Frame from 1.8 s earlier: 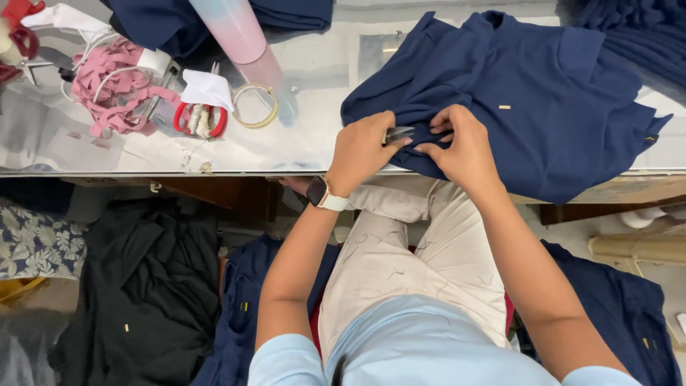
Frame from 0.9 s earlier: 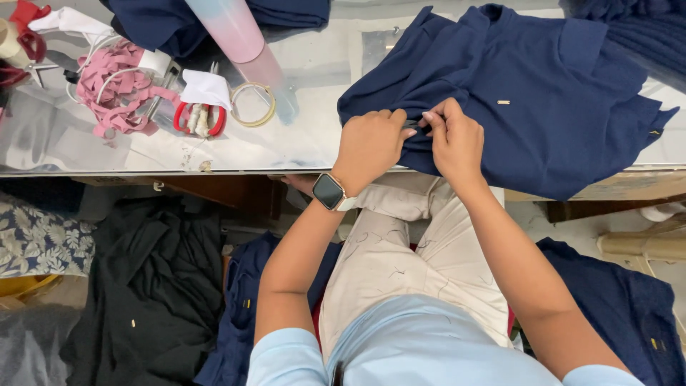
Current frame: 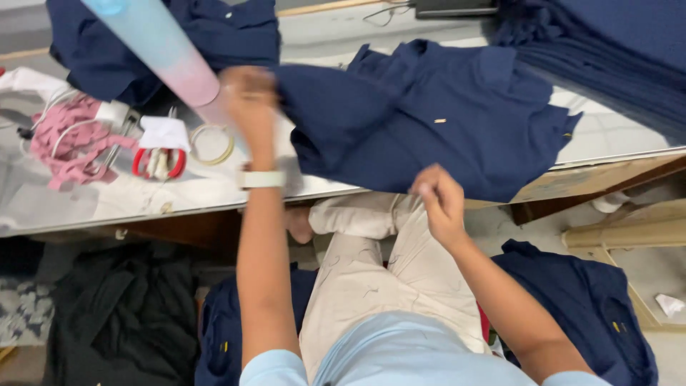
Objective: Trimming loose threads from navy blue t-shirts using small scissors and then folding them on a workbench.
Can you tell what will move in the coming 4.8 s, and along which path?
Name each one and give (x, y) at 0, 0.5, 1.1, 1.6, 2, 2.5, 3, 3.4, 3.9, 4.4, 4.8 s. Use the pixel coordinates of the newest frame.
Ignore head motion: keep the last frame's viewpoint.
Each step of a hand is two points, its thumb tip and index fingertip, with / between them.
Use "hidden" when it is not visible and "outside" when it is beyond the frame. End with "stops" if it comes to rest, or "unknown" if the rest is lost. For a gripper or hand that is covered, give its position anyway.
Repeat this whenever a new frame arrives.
navy blue t-shirt: (429, 120) (408, 116) (395, 119) (405, 120) (400, 116) (402, 115) (394, 110) stops
small black thread snips: (263, 90) (447, 76) (478, 102) (428, 82) (342, 107) (362, 102) (365, 103) (399, 136) (407, 133) (396, 129) (397, 131)
left hand: (257, 83)/(258, 79) (442, 75)/(451, 67) (474, 106)/(489, 87) (438, 76)/(441, 73) (351, 104)/(356, 87) (353, 102)/(363, 98) (382, 101)/(381, 96) (403, 152)/(408, 133) (413, 137)/(407, 134) (402, 142)/(398, 131) (396, 148)/(397, 133)
right hand: (424, 183)/(421, 194) (543, 62)/(543, 56) (530, 69)/(550, 61) (508, 63)/(517, 50) (484, 70)/(461, 68) (468, 111)/(450, 87) (415, 139)/(410, 132) (423, 128)/(420, 133) (426, 123)/(423, 129) (432, 119)/(427, 125) (420, 128)/(419, 135)

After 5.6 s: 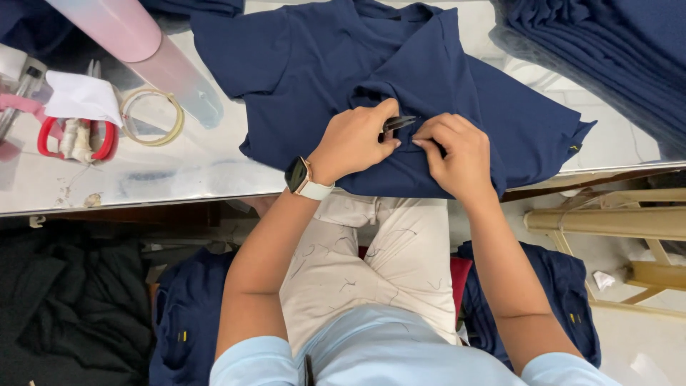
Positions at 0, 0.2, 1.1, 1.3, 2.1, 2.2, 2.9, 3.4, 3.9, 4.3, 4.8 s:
small black thread snips: (394, 123) (395, 124) (393, 121) (346, 81) (348, 79) (348, 80) (350, 85) (402, 125) (400, 107) (412, 116) (371, 91)
left hand: (392, 142)/(392, 127) (392, 144)/(392, 128) (397, 151)/(391, 126) (367, 92)/(357, 86) (360, 87)/(367, 80) (359, 88)/(367, 82) (364, 84)/(371, 81) (414, 109)/(419, 117) (413, 113)/(400, 103) (420, 119)/(410, 106) (376, 101)/(378, 92)
right hand: (416, 135)/(416, 141) (435, 123)/(430, 133) (498, 117)/(468, 155) (436, 124)/(439, 141) (475, 115)/(472, 107) (473, 115)/(471, 108) (457, 121)/(460, 122) (440, 125)/(441, 127) (445, 126)/(446, 127) (444, 126)/(446, 126) (472, 120)/(465, 123)

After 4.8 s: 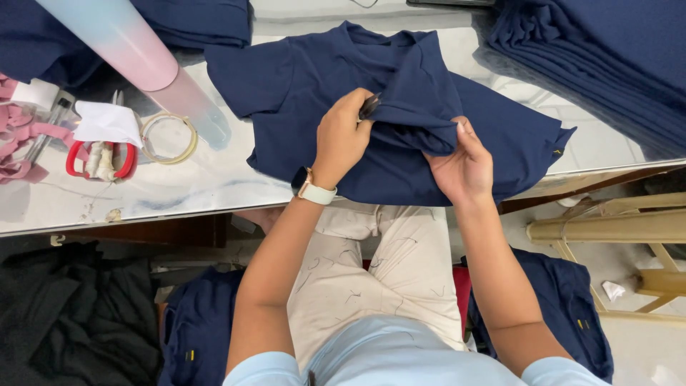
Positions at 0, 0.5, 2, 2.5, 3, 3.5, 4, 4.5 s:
navy blue t-shirt: (386, 118) (386, 115) (421, 141) (417, 209) (420, 98) (408, 97) (418, 113) (418, 116)
small black thread snips: (368, 107) (351, 115) (199, 142) (16, 240) (154, 27) (323, 185) (321, 214) (353, 171)
left hand: (373, 116)/(374, 108) (377, 103)/(391, 92) (209, 122)/(188, 115) (54, 193)/outside (162, 15)/(157, 9) (351, 190)/(333, 165) (334, 222)/(325, 186) (358, 182)/(353, 161)
right hand: (460, 130)/(454, 133) (467, 126)/(460, 131) (623, 109)/(620, 111) unknown

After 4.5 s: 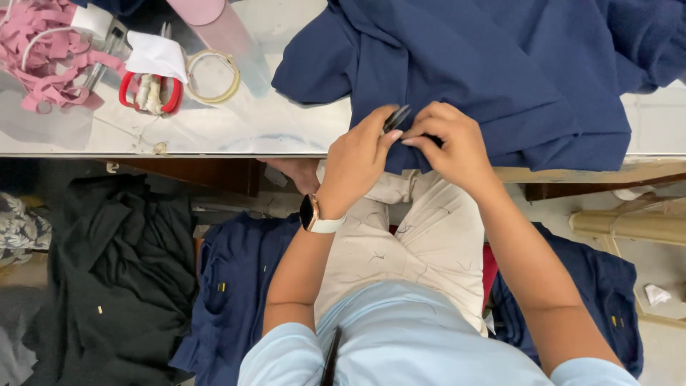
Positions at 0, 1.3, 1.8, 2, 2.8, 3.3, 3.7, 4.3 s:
small black thread snips: (394, 120) (386, 134) (409, 135) (402, 120) (369, 125) (368, 133) (368, 132) (391, 163)
left hand: (398, 132)/(395, 110) (406, 146)/(381, 133) (416, 142)/(399, 135) (407, 131)/(392, 124) (386, 131)/(378, 118) (376, 139)/(372, 131) (377, 134)/(369, 130) (384, 148)/(389, 157)
right hand: (407, 137)/(407, 139) (430, 126)/(426, 129) (431, 123)/(427, 129) (440, 118)/(433, 124) (433, 172)/(436, 147) (448, 103)/(449, 110) (446, 104)/(452, 109) (425, 140)/(423, 136)

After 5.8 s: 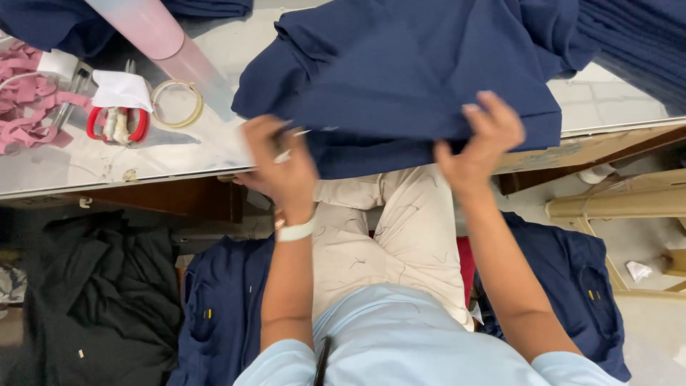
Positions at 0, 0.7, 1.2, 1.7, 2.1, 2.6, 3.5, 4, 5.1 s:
navy blue t-shirt: (413, 70) (397, 64) (392, 68) (389, 64) (392, 68) (392, 75) (390, 72) stops
small black thread snips: (284, 145) (215, 135) (224, 120) (205, 115) (210, 120) (478, 103) (404, 123) (421, 133) (416, 135)
left hand: (293, 127)/(286, 124) (225, 119)/(219, 125) (236, 105)/(227, 115) (216, 97)/(211, 109) (218, 101)/(216, 107) (476, 111)/(472, 96) (430, 118)/(427, 113) (451, 140)/(449, 127) (442, 143)/(444, 132)
right hand: (444, 128)/(465, 107) (495, 143)/(504, 118) (526, 94)/(530, 91) (577, 83)/(563, 74) (555, 136)/(561, 132) (527, 129)/(537, 117) (487, 127)/(484, 128) (480, 127)/(473, 131) (473, 132)/(467, 137)

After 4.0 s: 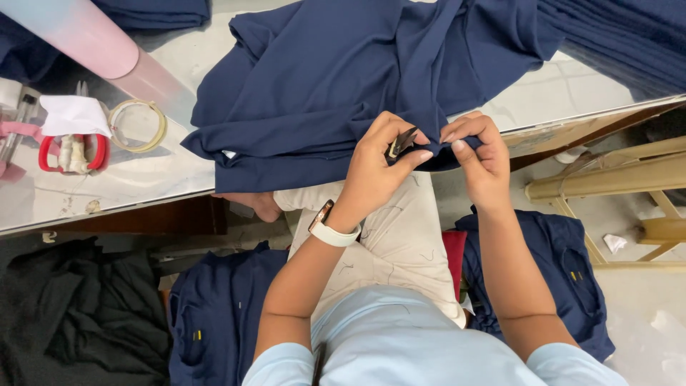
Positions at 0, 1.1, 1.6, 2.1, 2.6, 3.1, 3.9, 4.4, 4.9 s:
small black thread snips: (398, 147) (393, 149) (385, 152) (394, 164) (394, 156) (390, 161) (348, 160) (353, 167) (357, 171)
left hand: (428, 152)/(425, 140) (420, 155)/(420, 144) (404, 159)/(390, 135) (413, 170)/(399, 158) (412, 160)/(401, 148) (426, 177)/(418, 143) (360, 146)/(361, 140) (366, 153)/(365, 149) (368, 153)/(370, 149)
right hand: (456, 136)/(449, 140) (450, 141)/(445, 146) (450, 142)/(447, 147) (452, 141)/(450, 148) (450, 142)/(447, 146) (444, 145)/(446, 142) (405, 212)/(402, 184) (390, 191)/(420, 155) (413, 169)/(418, 183)

